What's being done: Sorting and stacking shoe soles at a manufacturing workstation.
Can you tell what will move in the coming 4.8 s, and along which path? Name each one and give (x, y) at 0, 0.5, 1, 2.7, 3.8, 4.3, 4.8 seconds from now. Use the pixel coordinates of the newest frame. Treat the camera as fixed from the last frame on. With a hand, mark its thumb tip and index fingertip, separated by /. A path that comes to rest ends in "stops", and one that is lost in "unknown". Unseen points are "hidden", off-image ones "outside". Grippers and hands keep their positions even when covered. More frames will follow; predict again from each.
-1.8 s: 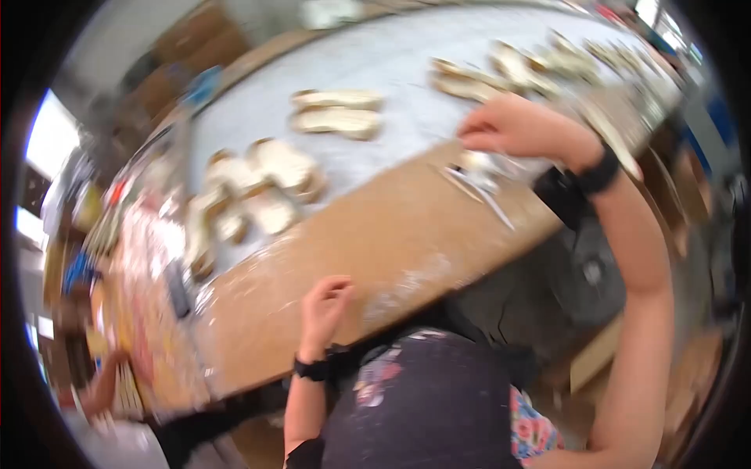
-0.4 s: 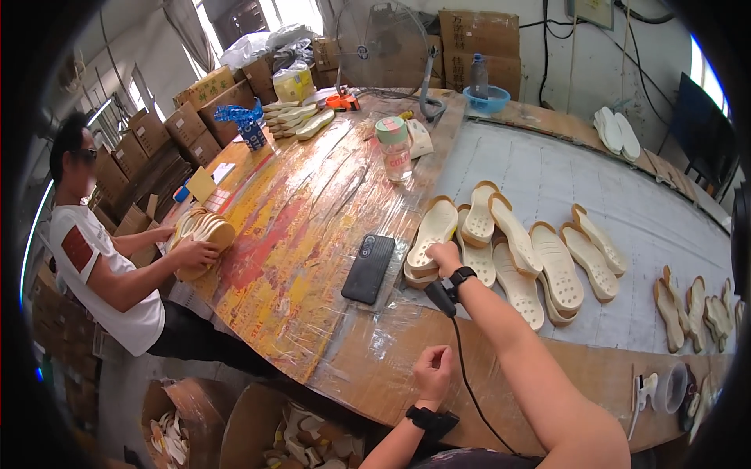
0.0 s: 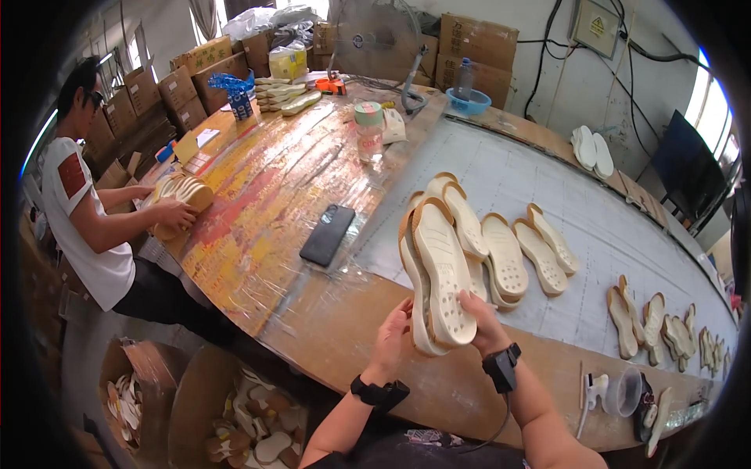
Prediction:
pair of cream soles with tan tread: (437, 276) (507, 334) (436, 335) (405, 346) (462, 330) stops
cream sole with tan tread: (505, 257) (505, 257) (505, 257) (484, 255) (475, 328) (467, 352) (421, 338)
cream sole with tan tread: (502, 299) (502, 299) (502, 299) (464, 266) (500, 338) (489, 354) (460, 361)
left hand: (404, 313)/(408, 303) (486, 384)/(481, 351) (426, 339)/(427, 322) (419, 353)/(400, 327) (464, 339)/(456, 315) (446, 372)/(465, 351) (426, 360)/(420, 335)
right hand: (460, 292)/(445, 287) (507, 360)/(488, 351) (486, 406)/(515, 329) (507, 282)/(502, 279) (479, 409)/(533, 331) (491, 440)/(519, 384) (508, 340)/(491, 340)

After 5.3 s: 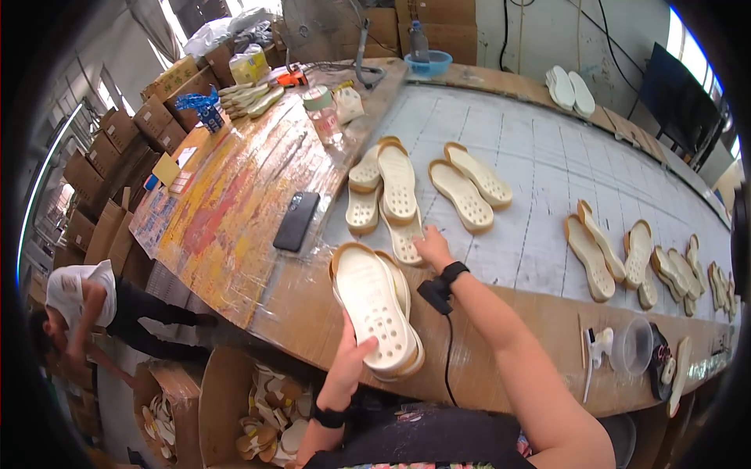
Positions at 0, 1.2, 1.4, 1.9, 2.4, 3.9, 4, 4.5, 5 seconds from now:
pair of cream soles with tan tread: (399, 287) (399, 287) (399, 287) hidden hidden (438, 325) (441, 325) (429, 336) (451, 328)
cream sole with tan tread: (371, 307) (373, 310) (370, 316) (354, 302) hidden (387, 347) (388, 348) (384, 351) (404, 353)
cream sole with tan tread: hidden hidden hidden hidden hidden (405, 343) (406, 344) (401, 349) (425, 352)
pair of cream soles with tan tread: (400, 205) (414, 204) (455, 190) (401, 268) (370, 316) (350, 358) (349, 358) (347, 364) (353, 383)
left hand: (374, 342)/(354, 305) (377, 343)/(360, 311) (372, 351)/(359, 333) (408, 296)/(393, 267) (364, 346)/(380, 316) (343, 370)/(363, 361) (345, 368)/(367, 360) (345, 369)/(368, 360) (355, 385)/(374, 365)
right hand: (412, 238)/(420, 232) (428, 201)/(427, 199) (465, 192)/(452, 195) (442, 273)/(425, 240) (431, 398)/(426, 334) (437, 336)/(441, 309) (451, 328)/(456, 305) (446, 353)/(437, 323) (473, 359)/(462, 318)

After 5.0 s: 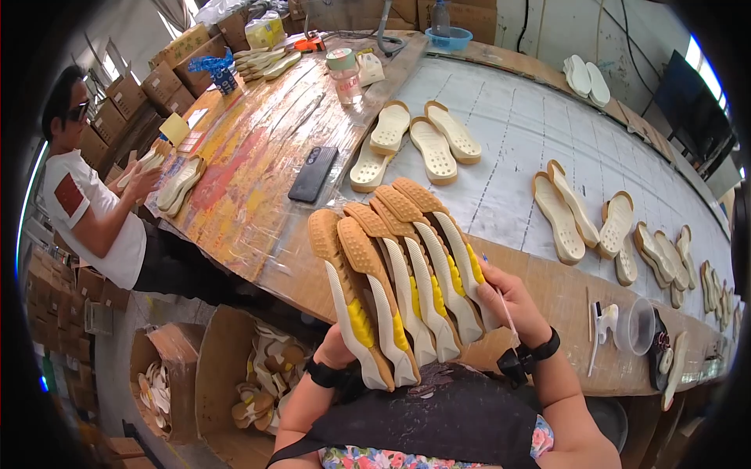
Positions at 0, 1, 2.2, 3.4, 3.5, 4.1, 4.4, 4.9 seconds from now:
pair of cream soles with tan tread: (455, 267) (511, 256) (406, 271) (283, 168) stops
cream sole with tan tread: (412, 285) (421, 311) hidden (249, 153) stops
cream sole with tan tread: (432, 281) (457, 304) (457, 304) (469, 305) (469, 304) (438, 322) (431, 332) (444, 339)
pair of cream soles with tan tread: (366, 303) (384, 329) (347, 246) hidden hidden hidden hidden hidden
left hand: (363, 315)/(383, 298) (383, 324)/(404, 311) (340, 238)/(337, 206) (421, 275)/(413, 258) (426, 274)/(416, 255) (440, 307)/(361, 252) (440, 316)/(360, 274) (452, 329)/(381, 268)
right hand: (475, 290)/(466, 254) (522, 294)/(534, 250) (395, 222)/(374, 225) (461, 258)/(467, 250) (460, 264)/(466, 253) (463, 269)/(442, 269) (456, 305)/(446, 300) (472, 325)/(461, 316)

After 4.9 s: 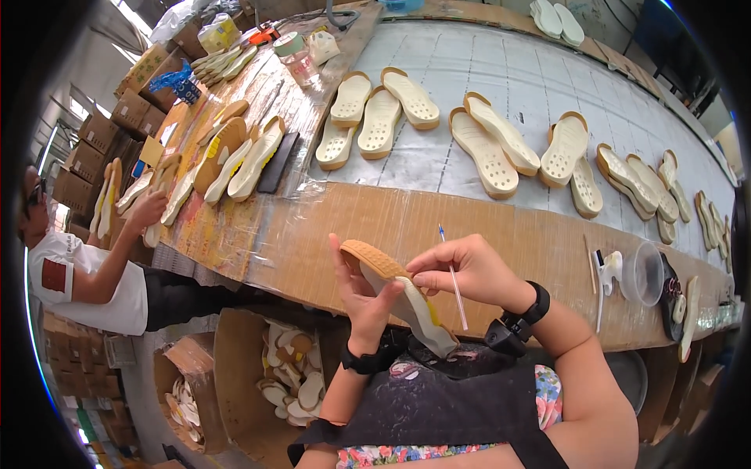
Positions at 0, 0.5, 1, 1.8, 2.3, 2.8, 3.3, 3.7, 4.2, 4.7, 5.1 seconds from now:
cream sole with tan tread: (401, 295) (407, 301) (417, 301) (430, 304) (442, 306) (451, 306) (460, 295) (468, 302) (424, 261) (694, 250) hidden
left hand: (405, 285)/(334, 237) (413, 305)/(340, 241) (423, 299)/(349, 239) (436, 299)/(359, 244) (451, 298)/(370, 243) (457, 296)/(379, 242) (430, 269)/(377, 241) (434, 270)/(404, 249) (350, 229)/(365, 219) (404, 201)/(413, 190) (378, 201)/(381, 198)
right hand: (420, 279)/(411, 271) (429, 299)/(420, 285) (439, 294)/(430, 284) (453, 292)/(443, 285) (465, 292)/(452, 282) (475, 288)/(463, 279) (494, 267)/(471, 253) (495, 276)/(483, 268) (482, 274)/(470, 257) (680, 316)/(681, 299) (604, 169)/(601, 156)

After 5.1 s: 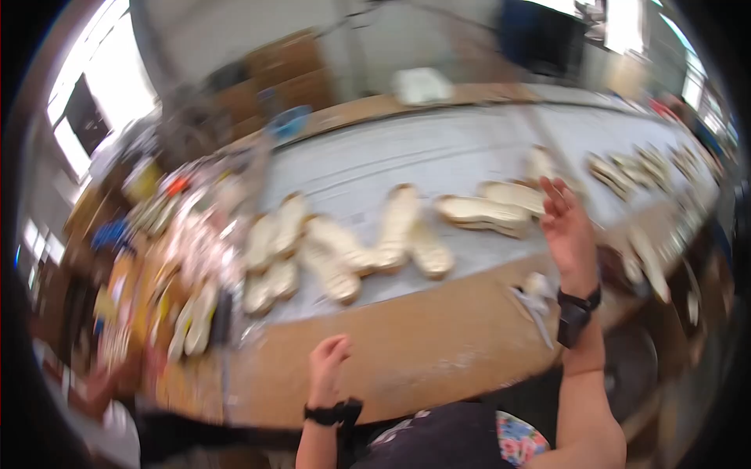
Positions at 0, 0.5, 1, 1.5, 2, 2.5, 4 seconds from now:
pair of cream soles with yellow inserts: (261, 264) (234, 277) (232, 279) (237, 272) (221, 295) (245, 306) (227, 380)
cream sole with tan rim: (290, 223) (290, 223) (259, 261) (238, 261) stops
left hand: (340, 342)/(342, 338) (246, 312)/(245, 312) (245, 309)/(246, 310) (247, 304)/(252, 298) (274, 346)/(255, 331) (326, 377)/(276, 358) (242, 389)/(253, 366)
right hand: (563, 191)/(552, 180) (264, 281)/(265, 278) (264, 293)/(267, 286) (245, 261)/(251, 256) (285, 347)/(277, 333) (295, 309)/(282, 305) (331, 410)/(293, 364)

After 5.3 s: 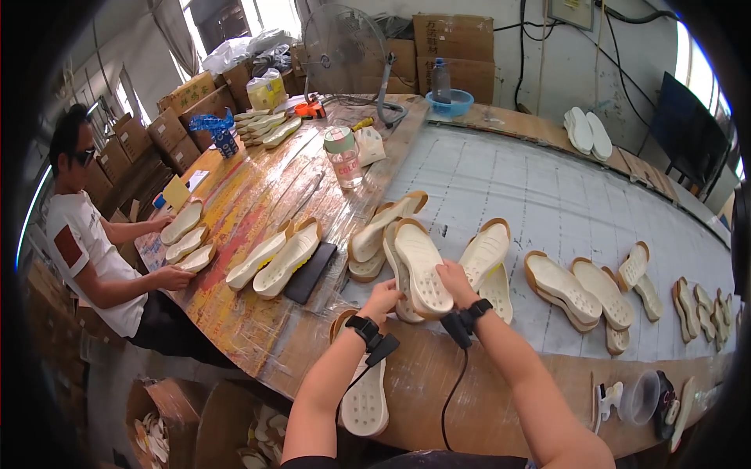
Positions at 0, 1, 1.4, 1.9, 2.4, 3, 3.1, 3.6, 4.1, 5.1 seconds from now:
pair of cream soles with yellow inserts: (363, 387) (363, 387) (363, 387) (363, 387) (363, 387) hidden hidden hidden hidden (388, 412)
pair of cream soles with yellow inserts: (417, 270) (437, 356) (412, 376) (359, 380) (361, 378) (368, 397) (368, 397) (368, 397) (368, 397) (349, 392)
pair of cream soles with yellow inserts: (487, 260) (487, 260) (487, 260) (469, 264) (472, 277) (475, 305) (477, 331) (497, 377) (520, 440) (321, 403)
left hand: (407, 291)/(409, 285) (432, 351)/(433, 331) (384, 380)/(410, 357) (343, 387)/(331, 354) (346, 393)/(332, 363) (422, 449)/(403, 400) (468, 443)/(440, 386) (475, 419)/(456, 368) (455, 413)/(479, 370) (296, 383)/(312, 383)
right hand: (436, 267)/(432, 267) (468, 366)/(473, 314) (456, 434)/(461, 372) (450, 274)/(472, 259) (478, 280)/(486, 261) (483, 315)/(468, 305) (494, 336)/(473, 321) (515, 358)/(487, 334) (471, 466)/(552, 383) (377, 416)/(385, 377)

